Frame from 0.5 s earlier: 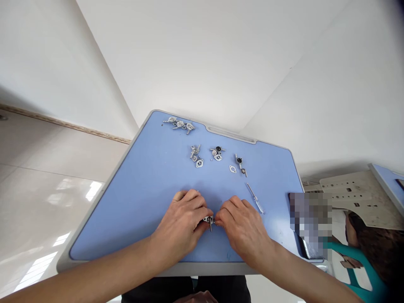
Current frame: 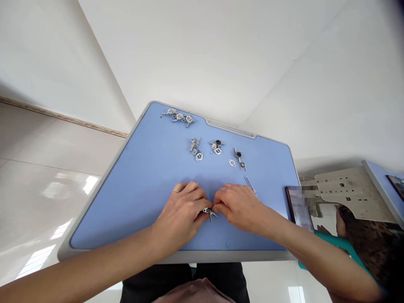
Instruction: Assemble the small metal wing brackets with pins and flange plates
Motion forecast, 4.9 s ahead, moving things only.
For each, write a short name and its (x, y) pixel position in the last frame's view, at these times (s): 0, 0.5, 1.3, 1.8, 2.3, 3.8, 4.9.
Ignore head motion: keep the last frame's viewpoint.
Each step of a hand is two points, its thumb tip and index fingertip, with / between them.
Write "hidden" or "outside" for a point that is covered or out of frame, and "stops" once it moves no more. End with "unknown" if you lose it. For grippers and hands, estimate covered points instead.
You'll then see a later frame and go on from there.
slim clear-handled screwdriver: (251, 187) (251, 187) (251, 187) (251, 187) (251, 187) (251, 187) (259, 200)
right hand: (216, 205)/(219, 212) (219, 201)/(217, 208) (214, 210)/(213, 213) (245, 201)/(245, 193) (222, 219)/(222, 215) (216, 215)/(214, 212) (253, 204)/(253, 195)

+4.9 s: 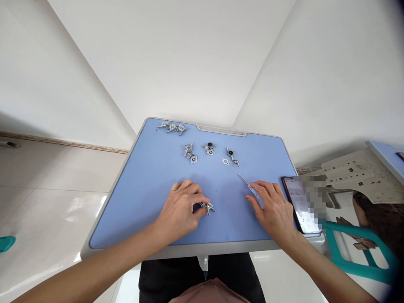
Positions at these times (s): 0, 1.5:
slim clear-handled screwdriver: (251, 189) (210, 209)
right hand: (247, 195)/(247, 187) (237, 208)/(230, 210)

